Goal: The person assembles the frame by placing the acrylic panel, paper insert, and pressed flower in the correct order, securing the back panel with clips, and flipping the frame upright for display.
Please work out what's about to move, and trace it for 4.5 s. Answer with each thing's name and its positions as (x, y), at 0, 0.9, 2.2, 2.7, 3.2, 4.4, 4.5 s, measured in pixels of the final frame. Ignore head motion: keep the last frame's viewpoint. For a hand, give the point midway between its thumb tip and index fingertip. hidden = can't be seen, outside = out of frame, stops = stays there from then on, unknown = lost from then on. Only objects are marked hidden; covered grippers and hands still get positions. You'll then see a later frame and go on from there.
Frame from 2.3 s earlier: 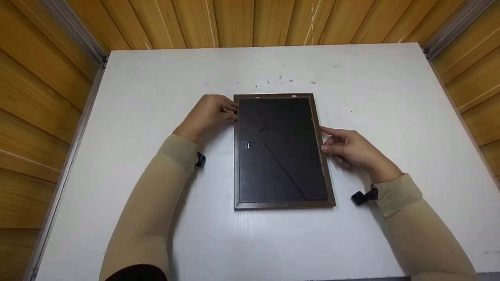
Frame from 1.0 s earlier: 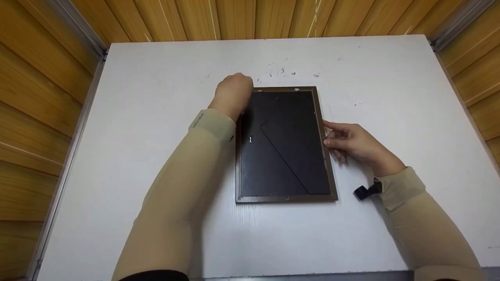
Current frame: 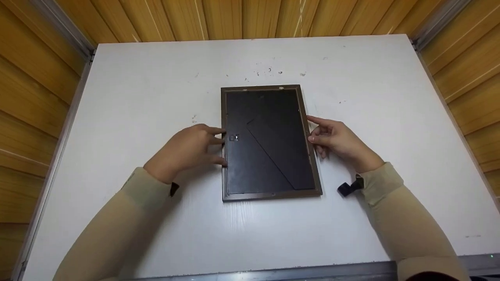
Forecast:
left hand: (229, 156) (233, 153) (234, 148) (235, 148) (231, 153) (241, 156) (241, 156)

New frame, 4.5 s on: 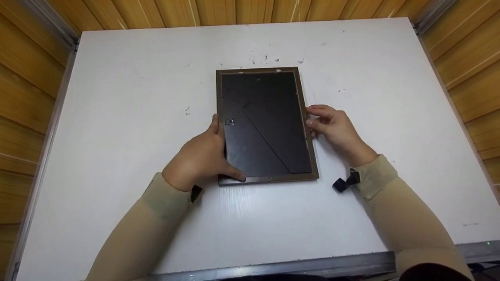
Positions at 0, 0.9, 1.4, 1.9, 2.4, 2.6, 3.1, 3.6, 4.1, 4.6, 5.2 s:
right hand: (310, 119) (310, 119) (311, 119) (311, 119) (311, 118) (311, 118) (310, 118) (311, 118) (309, 118) (311, 137) (312, 137)

